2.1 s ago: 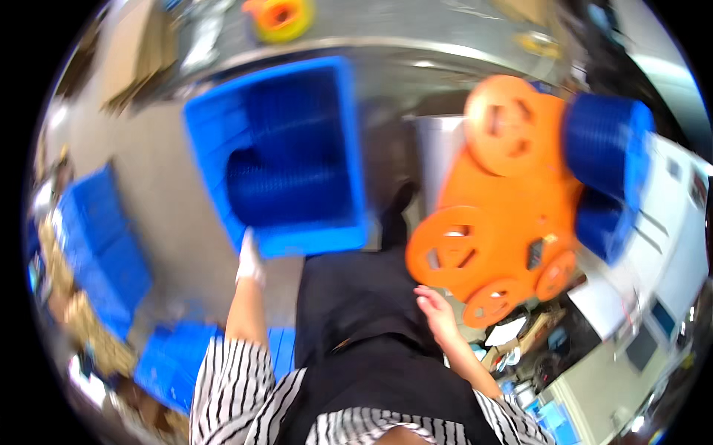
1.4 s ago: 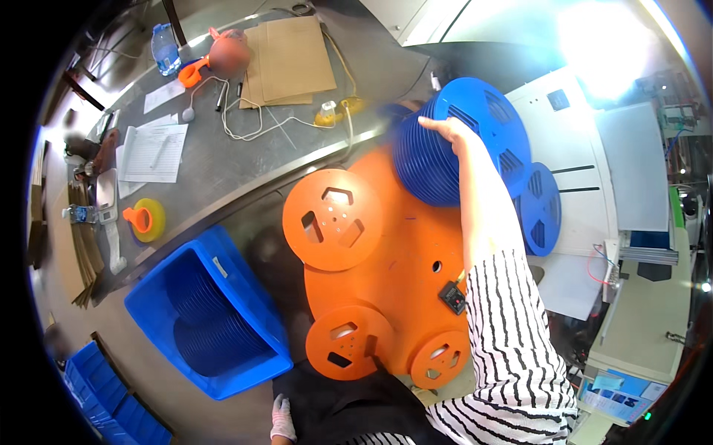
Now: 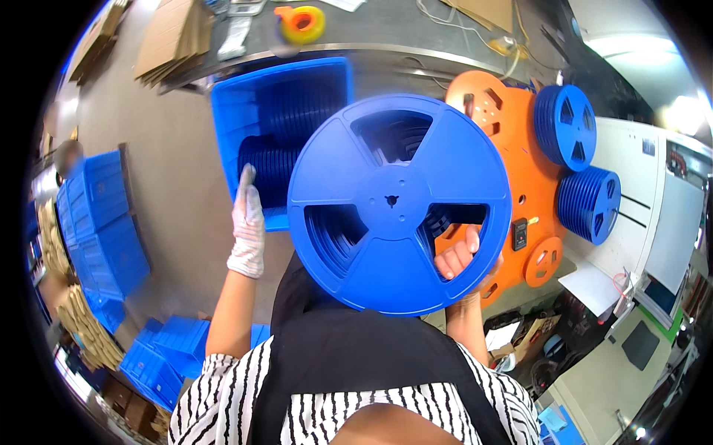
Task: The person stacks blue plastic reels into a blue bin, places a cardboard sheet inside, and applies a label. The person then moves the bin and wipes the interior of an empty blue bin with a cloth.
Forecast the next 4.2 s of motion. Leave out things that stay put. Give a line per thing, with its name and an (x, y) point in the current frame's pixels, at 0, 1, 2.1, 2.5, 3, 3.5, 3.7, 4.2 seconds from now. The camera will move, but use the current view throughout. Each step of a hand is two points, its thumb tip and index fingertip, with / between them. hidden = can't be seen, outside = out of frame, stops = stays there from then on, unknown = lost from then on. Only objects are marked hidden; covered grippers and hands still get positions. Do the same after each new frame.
stack of blue plastic reels: (398, 204) (291, 296) (299, 256) (286, 278) (258, 305) (254, 289) (264, 285) (303, 274)
small bunch of blue plastic reels: hidden (314, 234) (161, 260) (178, 243) (290, 228) (187, 256) (164, 283) (161, 277)
left hand: (252, 188)/(250, 170) (309, 260)/(301, 223) (149, 284)/(171, 246) (187, 256)/(205, 230) (289, 252)/(268, 207) (199, 284)/(222, 245) (172, 318)/(183, 270) (158, 303)/(174, 274)
right hand: (503, 248)/(475, 247) (314, 328)/(310, 299) (425, 329)/(396, 311) (404, 323)/(376, 304) (284, 333)/(284, 297) (295, 323)/(297, 293) (322, 315)/(319, 296) (416, 371)/(408, 347)

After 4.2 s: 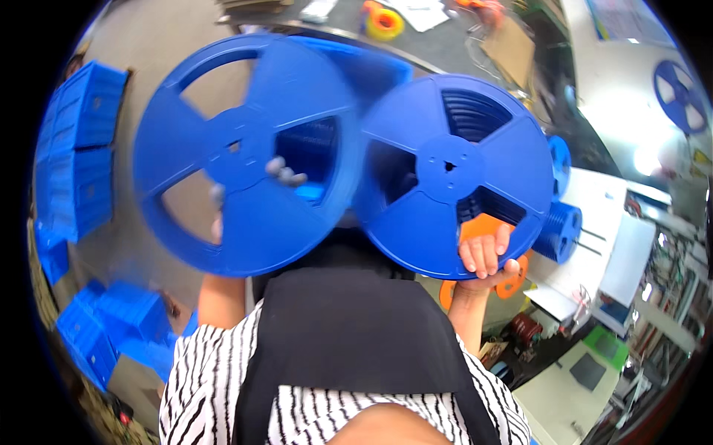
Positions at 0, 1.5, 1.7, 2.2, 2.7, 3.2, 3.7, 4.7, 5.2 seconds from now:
stack of blue plastic reels: (455, 176) (429, 165) (427, 164) (436, 158) (473, 142) (435, 181) (420, 194) (437, 200) (440, 177)
small bunch of blue plastic reels: (245, 154) (300, 140) (300, 135) (283, 99) (310, 93) (302, 111) (296, 117) (326, 91) (326, 91)
left hand: (217, 188)/(266, 157) (326, 179)/(336, 160) (316, 178)/(343, 162) (281, 152)/(335, 130) (279, 142)/(343, 121) (279, 124)/(333, 117) (303, 125)/(312, 125) (269, 126)/(272, 136) (272, 130)/(275, 131)
right hand: (516, 263)/(502, 252) (407, 222)/(394, 196) (385, 221)/(383, 195) (405, 212)/(413, 173) (442, 181)/(437, 155) (452, 193)/(442, 177) (445, 222)/(439, 210) (476, 235)/(461, 228) (523, 253)/(499, 248)

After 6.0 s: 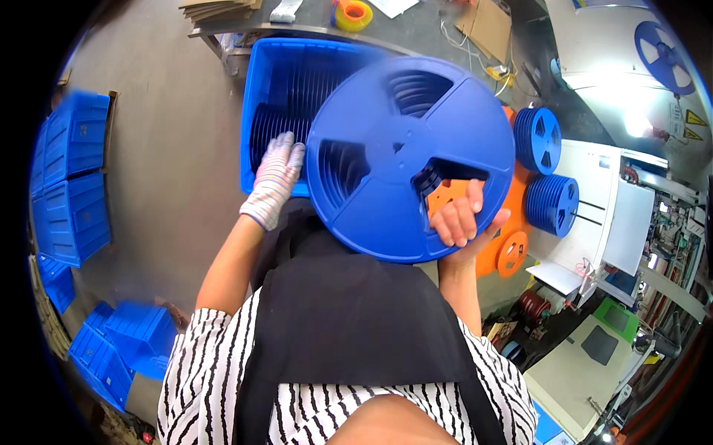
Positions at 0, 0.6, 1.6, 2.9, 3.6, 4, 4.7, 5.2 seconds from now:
stack of blue plastic reels: (409, 158) (372, 159) (432, 162) (413, 191) (438, 177) (450, 162) (335, 120) (440, 144)
small bunch of blue plastic reels: hidden (265, 155) (219, 146) (260, 149) (259, 141) (223, 147) (272, 136) (282, 139)
left hand: (302, 145)/(291, 131) (287, 168)/(307, 158) (187, 169)/(234, 137) (243, 164)/(291, 142) (238, 151)/(285, 133) (207, 162)/(253, 136) (343, 193)/(352, 166) (289, 164)/(327, 149)
right hand: (514, 212)/(479, 208) (395, 214)/(382, 190) (531, 231)/(509, 217) (435, 191)/(431, 175) (496, 227)/(492, 192) (524, 247)/(523, 208) (320, 238)/(330, 181) (488, 172)/(467, 144)

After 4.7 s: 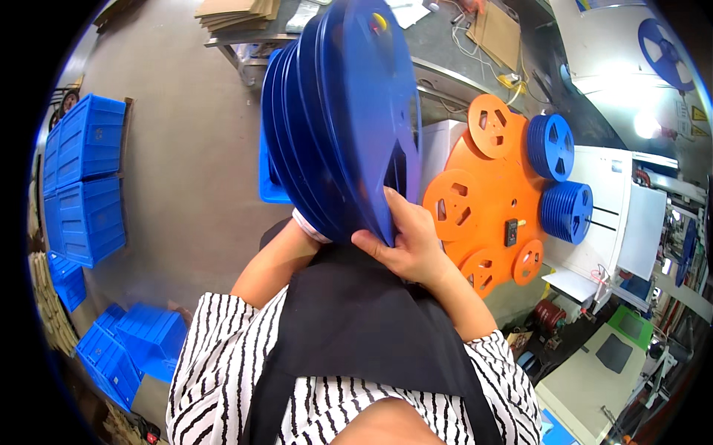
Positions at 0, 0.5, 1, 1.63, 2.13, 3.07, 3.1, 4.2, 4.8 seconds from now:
stack of blue plastic reels: (368, 122) (468, 150) (446, 195) (419, 188) (429, 182) (420, 120) (431, 118) (429, 119) (456, 156)
small bunch of blue plastic reels: (299, 139) (302, 139) (306, 122) (290, 104) (308, 87) stops
left hand: (372, 195)/(380, 169) (320, 165)/(354, 153) (301, 145)/(331, 134) (294, 125)/(289, 123) (267, 138)/(274, 152) (313, 137)/(308, 126) (316, 130)/(311, 122) (334, 125)/(323, 92) (259, 149)/(310, 118)
right hand: (352, 239)/(363, 182) (512, 173)/(490, 147) (488, 190)/(471, 178) (445, 196)/(434, 198) (454, 197)/(444, 196) (495, 174)/(483, 155) (506, 180)/(495, 154) (540, 189)/(509, 151) (484, 186)/(483, 164)

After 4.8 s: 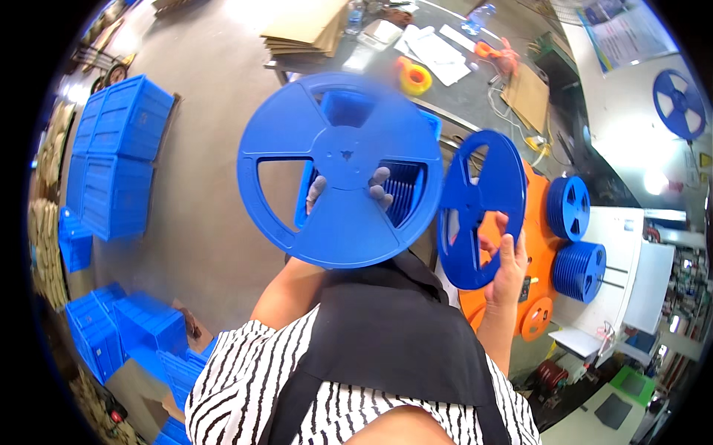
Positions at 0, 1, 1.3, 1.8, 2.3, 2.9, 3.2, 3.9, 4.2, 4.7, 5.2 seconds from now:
stack of blue plastic reels: (481, 209) (470, 181) (420, 156) (368, 182) (356, 173) (323, 149) (317, 155) (343, 131) stops
left hand: (328, 175)/(372, 159) (297, 172)/(329, 158) (388, 199)/(392, 176) (351, 191)/(396, 184) (352, 179)/(373, 174) (327, 152)/(330, 159) (310, 154)/(318, 164) (357, 230)/(361, 231) (372, 282)/(363, 277) (374, 300)/(367, 295) (379, 265)/(369, 260)
right hand: (504, 235)/(504, 216) (551, 241)/(534, 220) (428, 238)/(432, 194) (509, 220)/(515, 204) (466, 236)/(461, 227) (441, 263)/(434, 261) (440, 263)/(434, 261) (498, 244)/(493, 244) (553, 202)/(563, 205) (542, 191)/(548, 194) (560, 216)/(560, 213)

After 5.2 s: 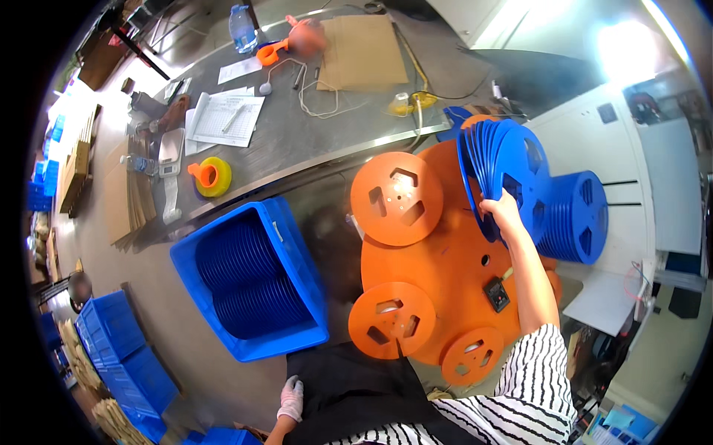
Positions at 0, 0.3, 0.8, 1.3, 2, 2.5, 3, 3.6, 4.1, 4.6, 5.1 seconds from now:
stack of blue plastic reels: (505, 181) (403, 302) (215, 390) (225, 389) (223, 395) (231, 385) (219, 394) (214, 398) (245, 393) (244, 393) (188, 406)
small bunch of blue plastic reels: hidden hidden hidden hidden (151, 390) (147, 399) (154, 388) (154, 396) (154, 395) (148, 403) (189, 404)
left hand: (299, 382)/(294, 376) (260, 348)/(255, 333) (222, 421)/(196, 394) (182, 367)/(184, 351) (147, 396)/(162, 384) (148, 412)/(152, 392) (160, 396)/(168, 383) (163, 410)/(173, 395) (151, 403)/(160, 386) (151, 419)/(156, 403) (201, 426)/(204, 407)
right hand: (481, 204)/(480, 196) (488, 360)/(469, 340) outside/(245, 435) outside/(229, 435) outside/(222, 430) outside outside (210, 442)/(211, 424) outside/(239, 441) outside outside

